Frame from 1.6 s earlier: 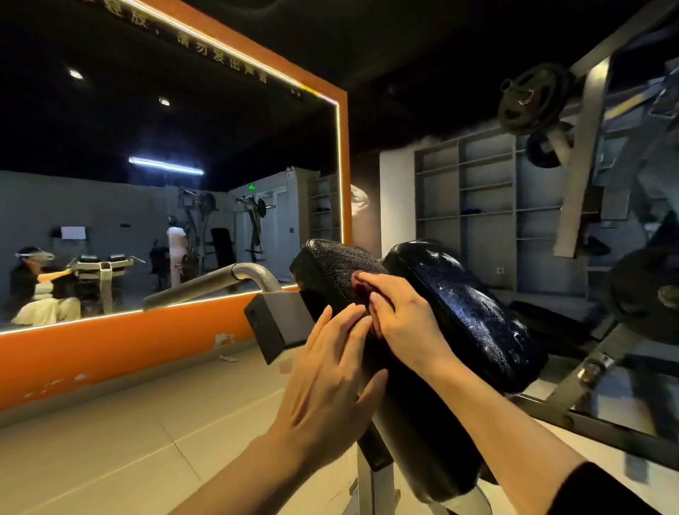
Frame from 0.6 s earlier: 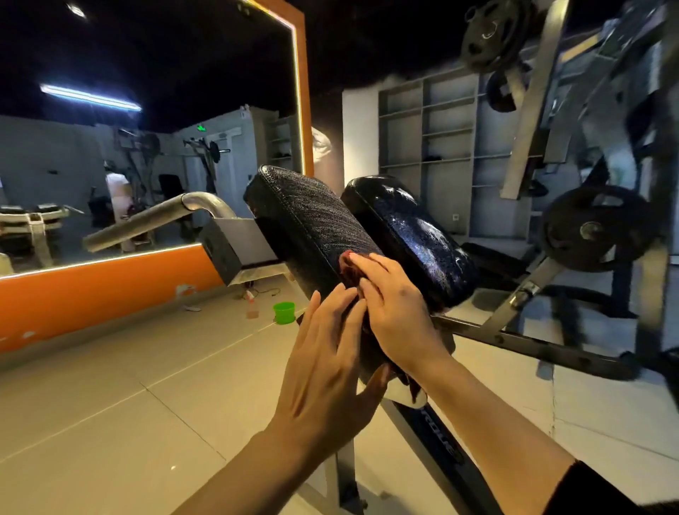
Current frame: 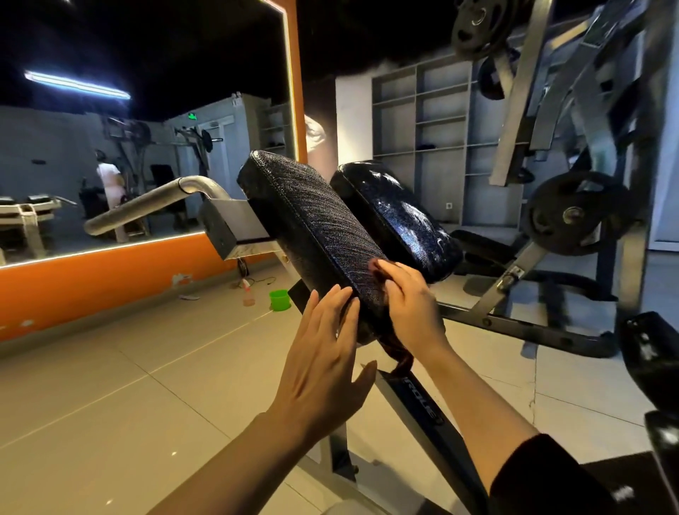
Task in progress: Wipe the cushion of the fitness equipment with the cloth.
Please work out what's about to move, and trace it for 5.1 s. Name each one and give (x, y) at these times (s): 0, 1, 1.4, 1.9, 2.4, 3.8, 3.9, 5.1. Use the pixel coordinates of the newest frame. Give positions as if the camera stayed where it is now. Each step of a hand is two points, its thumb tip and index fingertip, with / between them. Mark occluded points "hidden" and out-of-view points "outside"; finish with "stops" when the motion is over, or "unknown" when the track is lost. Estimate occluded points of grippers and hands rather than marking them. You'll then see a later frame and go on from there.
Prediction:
dark reddish-brown cloth: (378, 270) (410, 303) (380, 261) (370, 254) (400, 254) (373, 241) (379, 231) (417, 279)
left hand: (368, 372)/(351, 303) (363, 358)/(353, 294) (361, 346)/(349, 285) (360, 335)/(348, 283) (353, 341)/(347, 285) (336, 300)/(325, 259) (331, 299)/(324, 260) (360, 316)/(351, 275)
right hand: (391, 280)/(381, 261) (414, 285)/(402, 270) (373, 276)/(376, 235) (363, 257)/(367, 243) (407, 234)/(411, 228) (380, 238)/(371, 249) (389, 218)/(376, 228) (429, 251)/(430, 267)

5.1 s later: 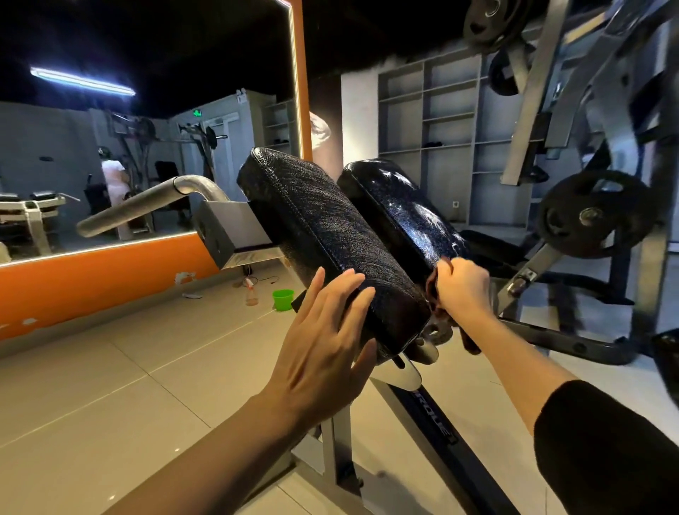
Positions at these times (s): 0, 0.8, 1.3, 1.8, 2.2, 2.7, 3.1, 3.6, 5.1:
dark reddish-brown cloth: (433, 289) (381, 250) (356, 247) (348, 230) (319, 202) (330, 188) (320, 174) (324, 173) (273, 171)
left hand: (373, 336)/(362, 288) (369, 344)/(356, 295) (363, 333)/(348, 286) (348, 314)/(332, 268) (332, 287)/(314, 243) (314, 248)/(294, 208) (291, 229)/(275, 192) (285, 228)/(266, 189) (289, 241)/(268, 196)
right hand: (447, 258)/(447, 275) (372, 261)/(375, 245) (367, 256)/(367, 241) (351, 245)/(344, 228) (327, 219)/(323, 200) (337, 201)/(329, 190) (332, 183)/(322, 177) (332, 177)/(328, 180) (292, 182)/(271, 156)

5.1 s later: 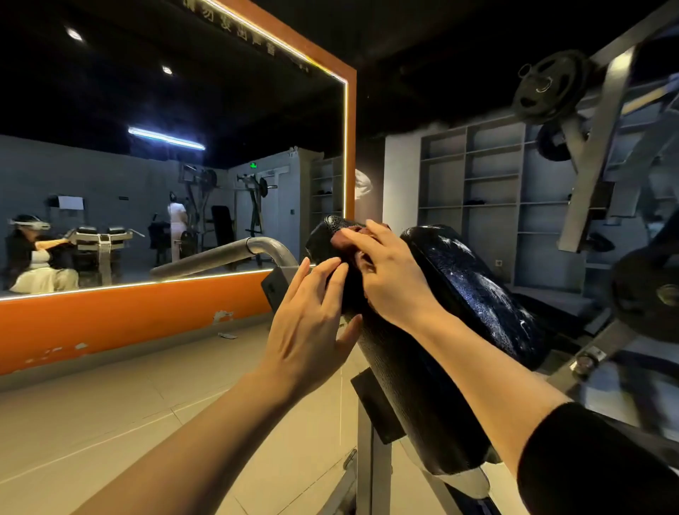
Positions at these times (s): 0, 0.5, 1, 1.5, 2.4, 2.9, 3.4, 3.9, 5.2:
dark reddish-brown cloth: (345, 240) (360, 260) (406, 274) (459, 313) (468, 344) (495, 375) (469, 361) (487, 377) (427, 294)
left hand: (356, 313)/(338, 265) (386, 344)/(371, 286) (381, 351)/(366, 290) (406, 393)/(391, 329) (425, 441)/(402, 370) (449, 473)/(425, 391) (450, 445)/(424, 373) (452, 438)/(428, 372) (434, 411)/(414, 358)
right hand: (363, 252)/(343, 226) (377, 263)/(368, 241) (388, 283)/(399, 245) (467, 321)/(454, 300) (478, 367)/(463, 336) (512, 400)/(492, 365) (459, 364)/(467, 321) (488, 366)/(475, 347) (429, 311)/(419, 290)

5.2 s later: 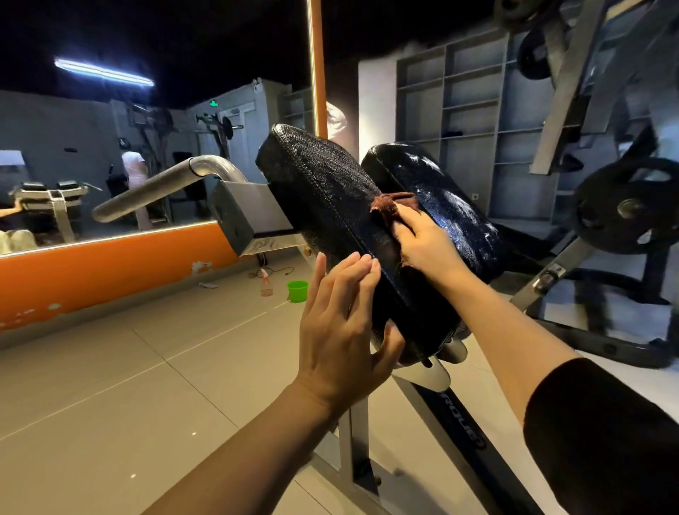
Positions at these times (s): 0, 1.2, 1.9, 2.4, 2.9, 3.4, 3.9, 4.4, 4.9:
dark reddish-brown cloth: (390, 207) (396, 207) (445, 248) (428, 190) (353, 121) (370, 143) (294, 114) (339, 133) (326, 147)
left hand: (391, 311)/(373, 265) (390, 313)/(372, 264) (392, 319)/(372, 267) (366, 286)/(353, 241) (318, 202)/(298, 163) (313, 200)/(287, 163) stops
right hand: (392, 224)/(383, 205) (384, 230)/(377, 204) (444, 257)/(436, 241) (419, 198)/(422, 179) (338, 134)/(335, 116) (372, 144)/(360, 153) (290, 121)/(281, 119) (335, 141)/(326, 159) (318, 107)/(314, 129)

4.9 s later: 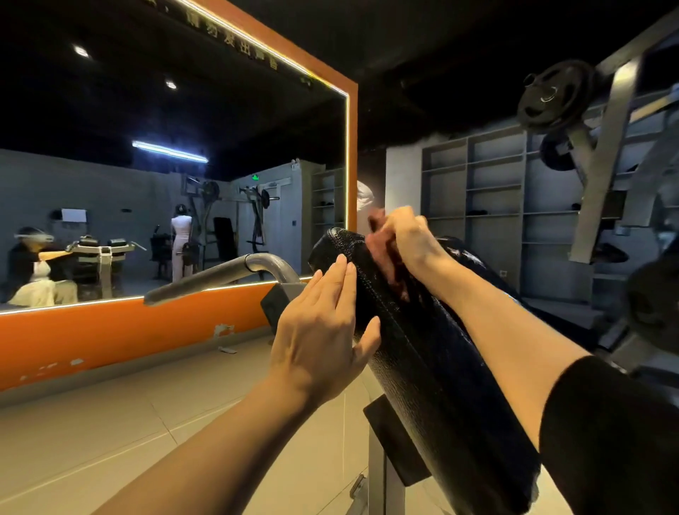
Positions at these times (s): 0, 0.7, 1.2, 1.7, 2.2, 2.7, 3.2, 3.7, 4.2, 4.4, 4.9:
dark reddish-brown cloth: (384, 251) (406, 256) (389, 241) (355, 223) (395, 250) (441, 318) (433, 304) (484, 329) (484, 349) (449, 328) (555, 462)
left hand: (373, 311)/(344, 266) (375, 312)/(348, 267) (374, 311)/(347, 266) (375, 313)/(348, 266) (374, 312)/(346, 267) (374, 316)/(348, 268) (372, 320)/(347, 269) (408, 368)/(384, 310) (431, 425)/(406, 352) (446, 440)/(422, 362) (493, 486)/(463, 397)
right hand: (380, 215)/(372, 232) (404, 240)/(397, 227) (398, 233)/(387, 226) (364, 227)/(354, 213) (401, 253)/(388, 248) (428, 273)/(415, 273) (441, 272)/(428, 262) (480, 302)/(475, 287) (500, 334)/(493, 300) (455, 342)/(439, 309) (543, 414)/(522, 418)

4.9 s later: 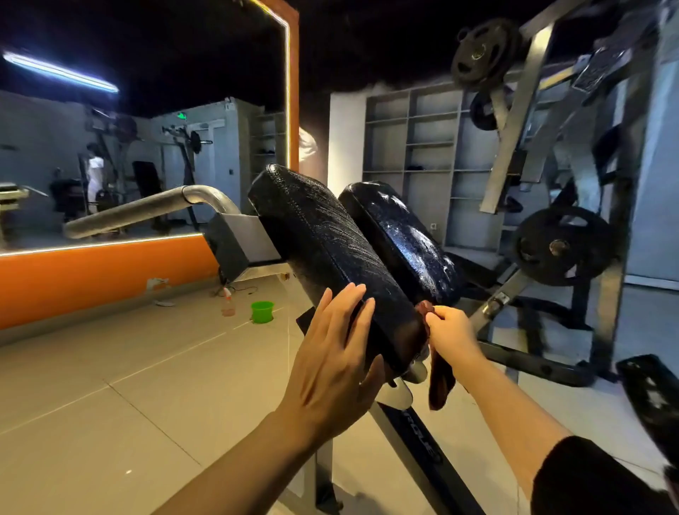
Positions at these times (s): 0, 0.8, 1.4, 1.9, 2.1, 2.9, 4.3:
dark reddish-brown cloth: (433, 345) (352, 220) (348, 184) (284, 155) (318, 177) (282, 160) (307, 168)
left hand: (381, 350)/(366, 296) (329, 266)/(313, 229) (320, 239)/(303, 203) (297, 236)/(274, 201) stops
right hand: (429, 314)/(415, 319) (357, 239)/(349, 218) (348, 194)/(346, 174) (288, 165)/(281, 151) (323, 183)/(314, 179) (296, 175)/(279, 163) (305, 192)/(290, 173)

